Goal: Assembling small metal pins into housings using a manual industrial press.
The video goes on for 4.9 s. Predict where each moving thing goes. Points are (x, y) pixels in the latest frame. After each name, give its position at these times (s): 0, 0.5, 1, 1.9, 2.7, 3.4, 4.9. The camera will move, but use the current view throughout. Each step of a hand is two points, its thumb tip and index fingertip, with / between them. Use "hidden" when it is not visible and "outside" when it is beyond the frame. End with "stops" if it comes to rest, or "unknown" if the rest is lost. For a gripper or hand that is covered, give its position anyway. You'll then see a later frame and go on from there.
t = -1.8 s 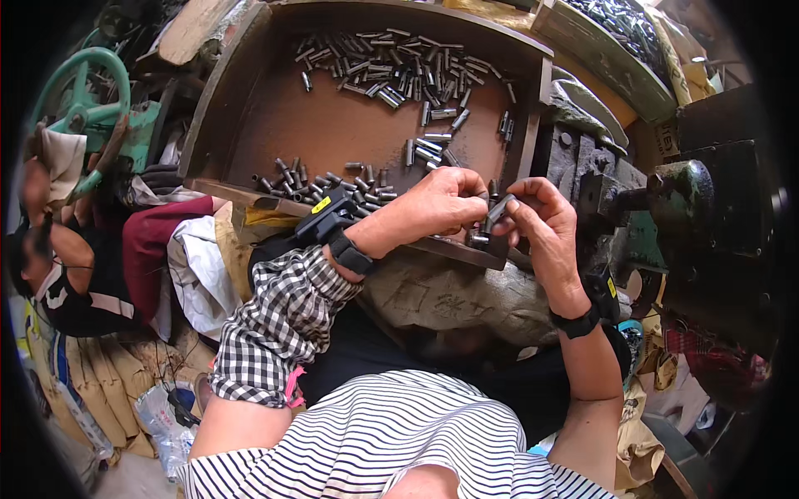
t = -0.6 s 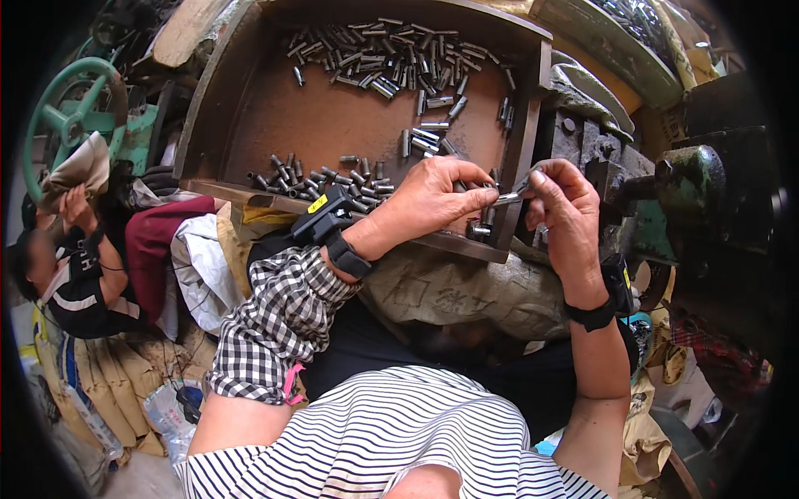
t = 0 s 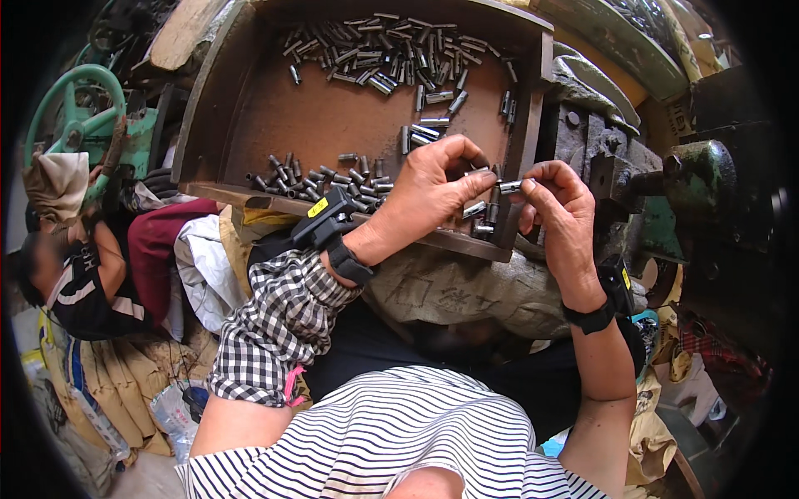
tubular metal housing: (512, 187) (510, 183) (510, 183) (508, 186) (492, 188) (490, 187) (507, 184)
small metal pin: (478, 172) (488, 174) (495, 180) (492, 182) (454, 176) hidden hidden
left hand: (491, 175)/(488, 165) (482, 169)/(491, 168) (487, 173)/(491, 174) (487, 169)/(491, 176) (456, 161)/(463, 151) (458, 205)/(454, 185) (487, 170)/(488, 171)
right hand: (529, 180)/(529, 178) (528, 180)/(526, 178) (531, 179)/(524, 180) (528, 183)/(524, 181) (493, 180)/(501, 180) (508, 193)/(508, 182) (524, 183)/(520, 186)

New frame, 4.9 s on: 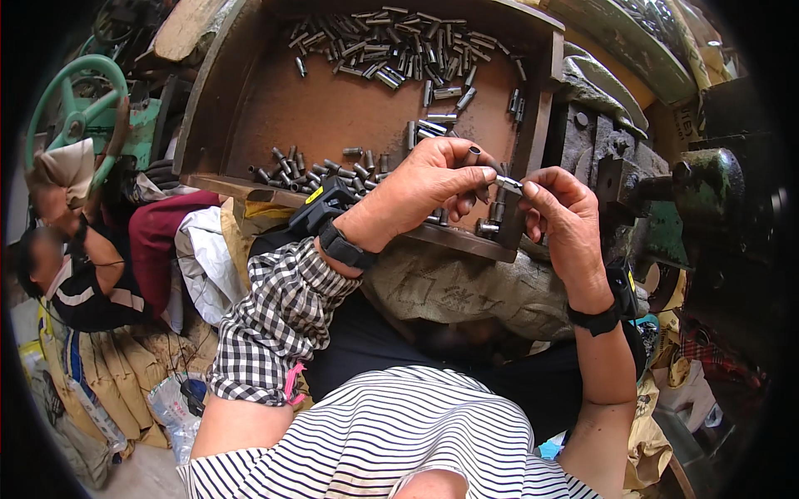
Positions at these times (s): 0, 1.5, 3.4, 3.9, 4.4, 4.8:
green press handwheel with red plaid cloth wrap: (719, 349) hidden (741, 386) (735, 380) (729, 375) (731, 362)
tubular metal housing: (513, 186) (470, 209) (585, 158) (602, 173) (557, 146) (519, 127)
small metal pin: (498, 180) (460, 215) (577, 158) (597, 172) hidden hidden
left hand: (494, 171)/(494, 171) (454, 212)/(453, 204) (594, 173)/(587, 161) (603, 173)/(601, 164) (563, 162)/(560, 146) (459, 200)/(454, 178)

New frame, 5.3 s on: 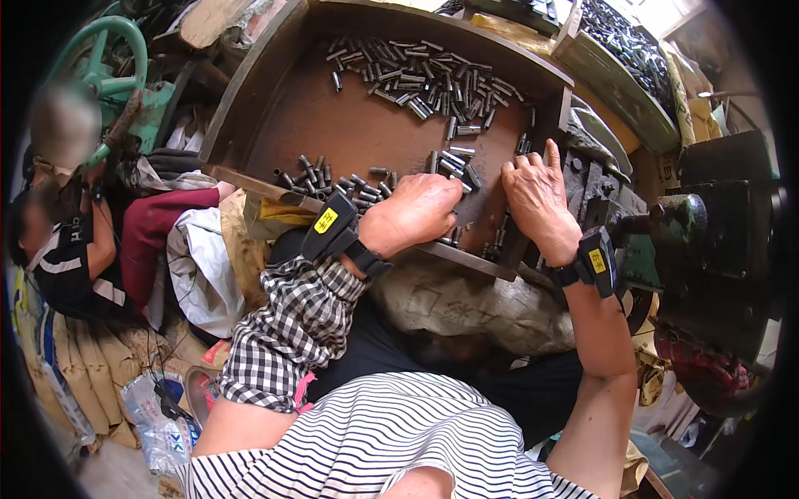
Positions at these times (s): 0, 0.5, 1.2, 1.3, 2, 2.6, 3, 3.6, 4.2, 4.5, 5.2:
tubular metal housing: hidden (520, 197) (517, 213) (517, 212) (520, 219) (519, 218) (524, 225) (524, 224) (522, 232) (523, 237) (518, 250)
small metal pin: hidden hidden (504, 209) (504, 208) (509, 211) (513, 213) (512, 215) (512, 218) (514, 225) (514, 230) (512, 247)
left hand: (448, 212)/(443, 199) (467, 203)/(460, 188) (498, 200)/(503, 200) (499, 200)/(504, 200) (512, 222)/(512, 211) (510, 210)/(510, 209) (517, 224)/(515, 222) (505, 213)/(507, 212) (510, 227)/(509, 220) (508, 231)/(510, 223) (509, 250)/(513, 240)
right hand: (519, 188)/(518, 176) (517, 202)/(527, 203) (533, 214)/(526, 218) (534, 213)/(526, 219) (532, 215)/(525, 228) (535, 218)/(526, 233) (534, 222)/(527, 234) (543, 223)/(532, 236) (538, 228)/(527, 244) (538, 229)/(529, 247) (536, 244)/(528, 258)

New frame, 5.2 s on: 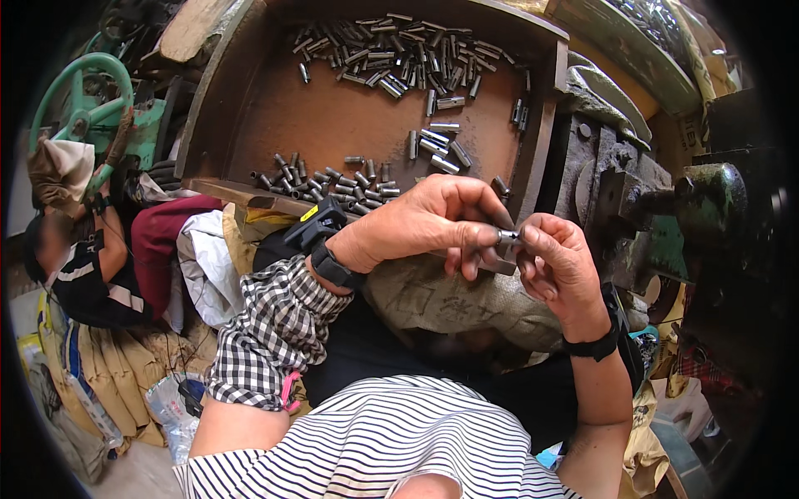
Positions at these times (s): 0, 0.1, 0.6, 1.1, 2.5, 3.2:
tubular metal housing: hidden hidden hidden (472, 151) (510, 203) (505, 210)
left hand: (494, 240)/(503, 225) (500, 247)/(508, 226) (477, 219)/(493, 186) (452, 199)/(448, 181) (486, 188)/(493, 187) (495, 204)/(498, 201)
right hand: (532, 229)/(525, 245) (523, 234)/(519, 244) (508, 193)/(502, 211) (473, 158)/(487, 148) (534, 198)/(528, 199) (526, 205)/(521, 210)

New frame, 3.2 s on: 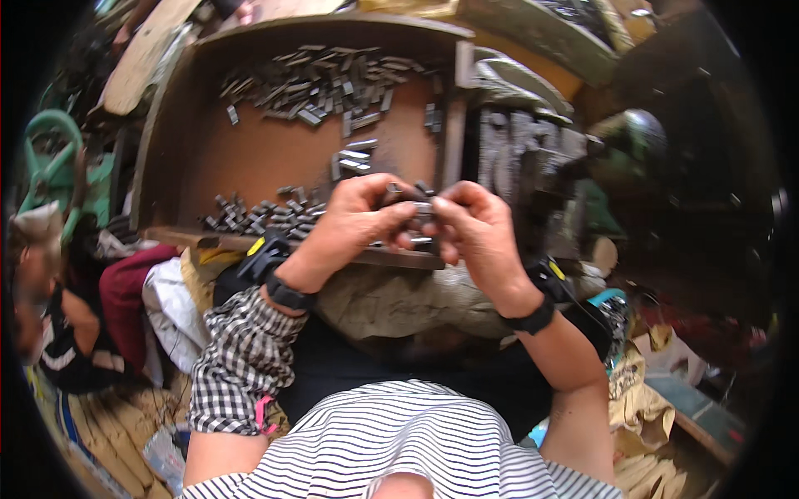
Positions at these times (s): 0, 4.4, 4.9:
tubular metal housing: (423, 208) (533, 162) (531, 161)
small metal pin: (413, 208) hidden (519, 160)
left hand: (412, 205)/(416, 202) (526, 156)/(525, 154) (522, 153)/(516, 148)

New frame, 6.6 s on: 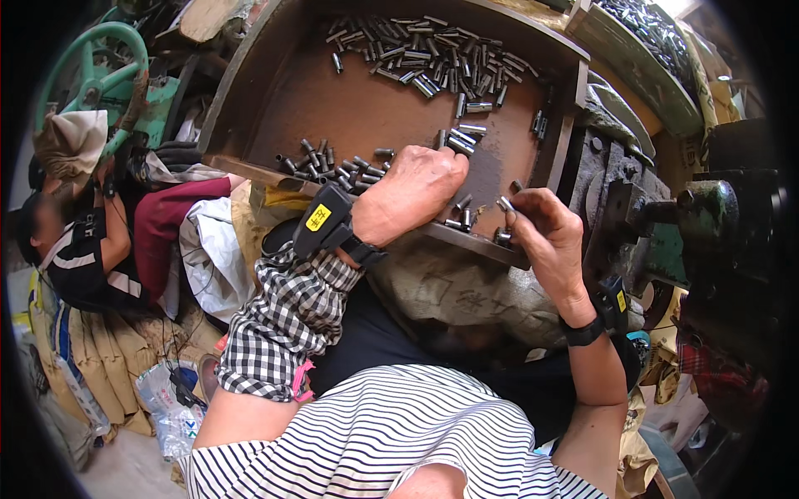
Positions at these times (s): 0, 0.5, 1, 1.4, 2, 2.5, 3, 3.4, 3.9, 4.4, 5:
tubular metal housing: hidden hidden hidden hidden hidden hidden (483, 131) (519, 193) (517, 196) (522, 186) (521, 188)
left hand: (457, 180)/(450, 174) (489, 177)/(493, 179) (488, 169)/(496, 178) (491, 170)/(498, 178) (504, 183)/(507, 193) (483, 227)/(504, 211) (469, 186)/(462, 171) (468, 194)/(459, 184) (506, 171)/(502, 180) (498, 167)/(500, 168) (505, 171)/(505, 175)
right hand: (513, 218)/(516, 205) (526, 204)/(519, 197) (532, 200)/(524, 196) (529, 200)/(524, 195) (529, 201)/(530, 198) (516, 193)/(506, 180) (492, 135)/(495, 125) (519, 203)/(528, 188) (533, 190)/(532, 184) (542, 184)/(537, 185) (543, 187)/(539, 187)

